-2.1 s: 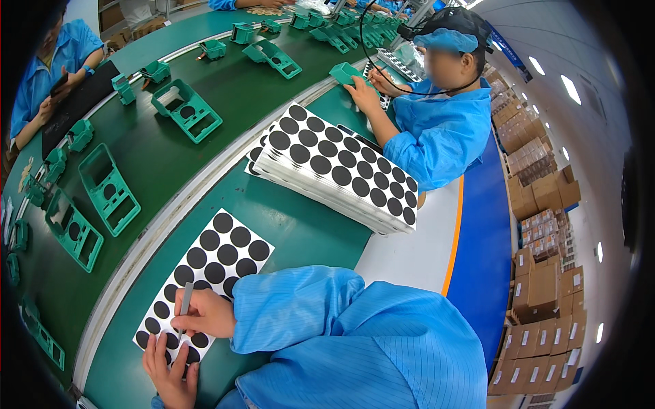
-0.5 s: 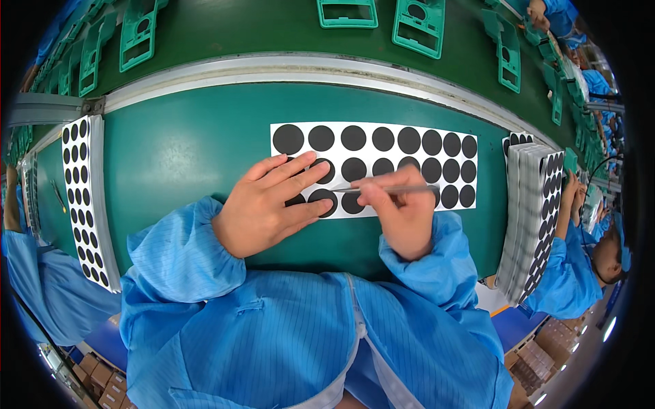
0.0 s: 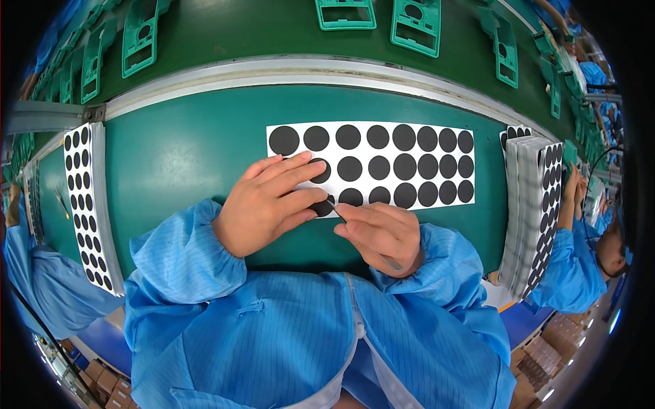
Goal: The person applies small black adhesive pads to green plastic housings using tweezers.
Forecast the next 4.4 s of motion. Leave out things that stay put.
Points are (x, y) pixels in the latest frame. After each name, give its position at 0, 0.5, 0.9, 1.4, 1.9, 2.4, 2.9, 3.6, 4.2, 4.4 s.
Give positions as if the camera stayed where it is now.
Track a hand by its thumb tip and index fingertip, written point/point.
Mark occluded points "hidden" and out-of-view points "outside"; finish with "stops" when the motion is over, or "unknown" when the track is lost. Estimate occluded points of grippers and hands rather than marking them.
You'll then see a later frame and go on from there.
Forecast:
metal tweezers: (363, 235) (420, 245) (434, 183) (441, 173) (424, 190) (391, 197) (402, 190) (419, 149) (410, 148) (411, 152)
green plastic housing: (140, 39) (140, 39) (158, 24) (251, 89) (313, 140) stops
black adhesive ring pad: (321, 204) (332, 241) (351, 191) (368, 179) (338, 155) (315, 160) (325, 155) (390, 151) (371, 156) (367, 160)
left hand: (306, 216)/(320, 194) (311, 243)/(319, 197) (134, 34)/(133, 16) (204, 100)/(219, 74) (280, 183)/(285, 147) (296, 223)/(292, 186) (291, 219)/(288, 187) (296, 218)/(293, 185) (270, 167)/(273, 134) (271, 160)/(267, 127)
right hand: (338, 235)/(353, 227) (411, 250)/(430, 237) (437, 175)/(439, 176) (447, 164)/(446, 168) (416, 180)/(427, 178) (377, 188)/(399, 183) (399, 182)/(416, 178) (443, 142)/(429, 144) (427, 138)/(424, 143) (430, 140)/(425, 149)

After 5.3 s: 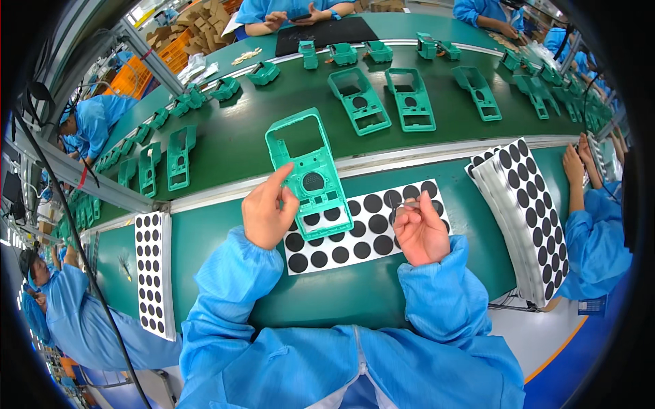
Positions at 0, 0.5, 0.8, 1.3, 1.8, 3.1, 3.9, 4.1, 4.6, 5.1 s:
metal tweezers: (411, 204) (439, 220) (444, 234) (453, 240) stops
green plastic housing: (309, 176) (372, 142) (444, 126) (497, 110) (527, 110) (522, 99) (483, 80) (481, 87) (479, 91) (455, 95)
black adhesive ring pad: (394, 215) (406, 239) (415, 257) (419, 265) (422, 261) (422, 261) (418, 254) (422, 255) (430, 259) (430, 258)
left hand: (288, 193)/(291, 168) (341, 153)/(353, 126) (416, 124)/(431, 110) (487, 95)/(482, 92) (520, 126)/(512, 109) (514, 134)/(513, 109) (467, 83)/(465, 78) (464, 104)/(475, 100) (468, 130)/(487, 129) (448, 138)/(471, 104)
right hand: (426, 196)/(424, 201) (443, 210)/(443, 216) (450, 225)/(448, 232) (456, 231)/(453, 235) (459, 230)/(454, 238) (458, 230)/(455, 237) (452, 227)/(449, 234) (461, 235)/(461, 235) stops

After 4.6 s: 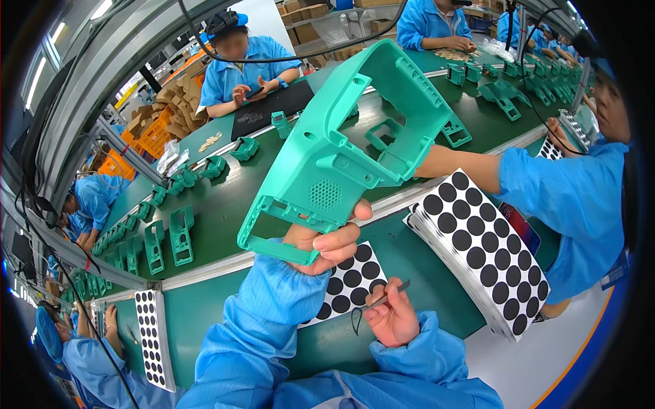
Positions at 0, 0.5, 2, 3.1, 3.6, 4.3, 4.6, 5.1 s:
metal tweezers: (385, 298) (385, 297) (380, 297) (361, 289) (317, 290) (307, 293) (303, 291) (316, 291)
green plastic housing: (338, 158) (315, 172) (211, 284) (162, 317) (128, 324) (126, 314) (116, 312) (97, 302)
black adhesive ring pad: (356, 320) (358, 319) (374, 316) hidden hidden hidden (301, 307) (299, 309)
left hand: (329, 206)/(358, 195) (314, 219)/(345, 171) (248, 311)/(251, 292) (160, 327)/(154, 322) (125, 333)/(122, 330) (122, 327)/(121, 324) (113, 331)/(116, 325) (165, 266)/(161, 250)
right hand: (393, 289)/(392, 291) (394, 288)/(393, 288) (390, 284)/(385, 288) (372, 272)/(359, 278) (320, 272)/(315, 284) (311, 276)/(302, 286) (310, 280)/(303, 283) (323, 281)/(322, 283)

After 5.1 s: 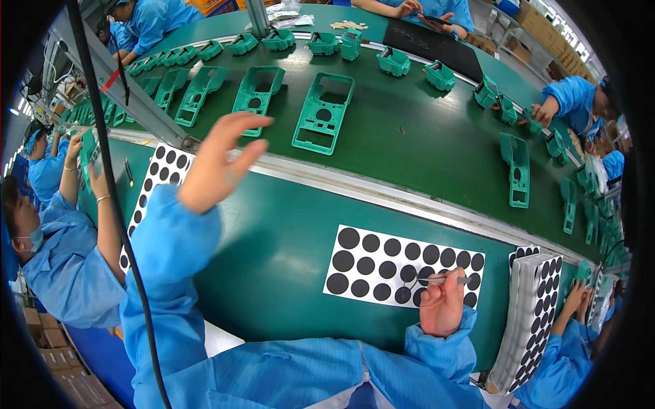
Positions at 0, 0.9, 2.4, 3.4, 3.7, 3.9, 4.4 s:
metal tweezers: (440, 279) (447, 288) (404, 293) (403, 290) (402, 290) (399, 291) (396, 301)
green plastic housing: (323, 112) (359, 241) (358, 251) stops
black adhesive ring pad: (408, 286) (390, 265) (355, 259) stops
left hand: (255, 142)/(261, 117) (333, 243)/(347, 227) (325, 290)/(337, 272) (325, 290)/(341, 270) (339, 292)/(354, 264) (344, 292)/(360, 261) (345, 292)/(364, 260)
right hand: (455, 275)/(452, 276) (452, 284)/(459, 282) (393, 286)/(412, 282) (386, 280)/(402, 279) (384, 280)/(400, 279) (380, 278)/(397, 278) (373, 288)/(385, 287)

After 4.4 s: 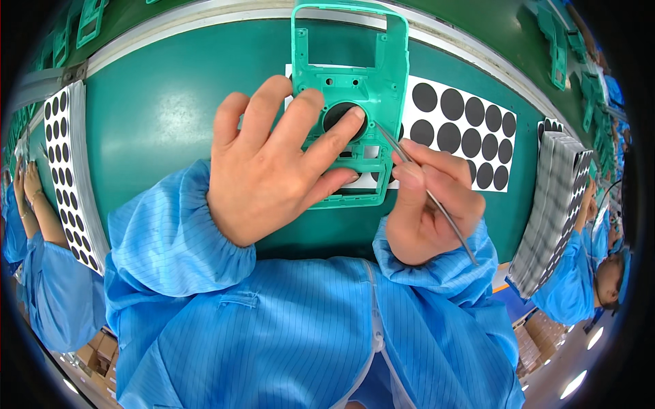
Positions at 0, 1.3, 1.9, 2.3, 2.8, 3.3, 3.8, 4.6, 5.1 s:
metal tweezers: (427, 194) (533, 180) (448, 129) (415, 100) (413, 94) (366, 148) (374, 186) (486, 160) (462, 179)
green plastic housing: (347, 106) outside outside stops
green plastic housing: outside outside outside outside outside outside outside outside (310, 113)
black adhesive ring pad: (345, 121) outside outside outside outside stops
black adhesive ring pad: hidden (316, 90) (316, 90) (316, 90) (316, 90) (316, 90) (313, 120) (410, 143) (350, 132)
left hand: (334, 176)/(358, 120) (369, 21)/outside (324, 120)/(358, 75) (319, 176)/(338, 115) (312, 168)/(330, 107) (307, 161)/(324, 105) (308, 156)/(325, 97) outside (270, 130)/(287, 90)
right hand: (384, 170)/(405, 168) (543, 180)/(540, 173) (441, 118)/(445, 116) (388, 86)/(398, 91) (393, 78)/(400, 85) (343, 136)/(360, 132) (343, 179)/(369, 174) (506, 157)/(503, 154) (470, 172)/(482, 164)

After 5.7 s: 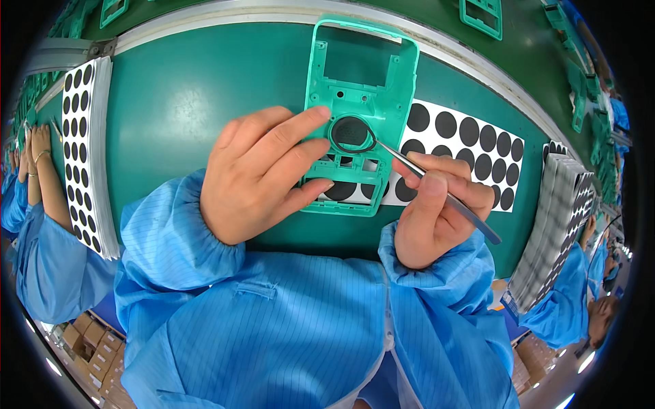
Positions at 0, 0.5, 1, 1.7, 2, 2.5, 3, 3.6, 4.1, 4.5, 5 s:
metal tweezers: (438, 191) (435, 192) (433, 192) (432, 190) (431, 189) (425, 192) (426, 207) (404, 201) (386, 185) (387, 187) (471, 190)
green plastic housing: (357, 119) (356, 120) (356, 118) (355, 119) (355, 120) (357, 120) (360, 118) (356, 118) (354, 117) (353, 118) (369, 104)
black adhesive ring pad: (353, 136) (349, 136) (348, 134) (347, 135) (348, 135) (349, 135) (350, 133) (349, 134) (345, 133) (344, 133) (355, 120)
left hand: (307, 182)/(316, 145) (307, 186)/(320, 152) (308, 187)/(326, 153) (308, 185)/(332, 149) (319, 188)/(340, 151) (328, 191)/(352, 144) (333, 184)/(365, 135) (320, 187)/(329, 145) (319, 186)/(326, 150) (318, 188)/(325, 151) (305, 168)/(343, 137)
right hand: (421, 176)/(451, 175) (414, 175)/(443, 175) (423, 178)/(439, 172) (414, 175)/(436, 170) (406, 173)/(433, 170) (390, 170)/(419, 167) (383, 186)/(412, 180) (360, 188)/(388, 177) (349, 177)/(373, 164) (348, 178)/(374, 162) (448, 178)/(473, 174)

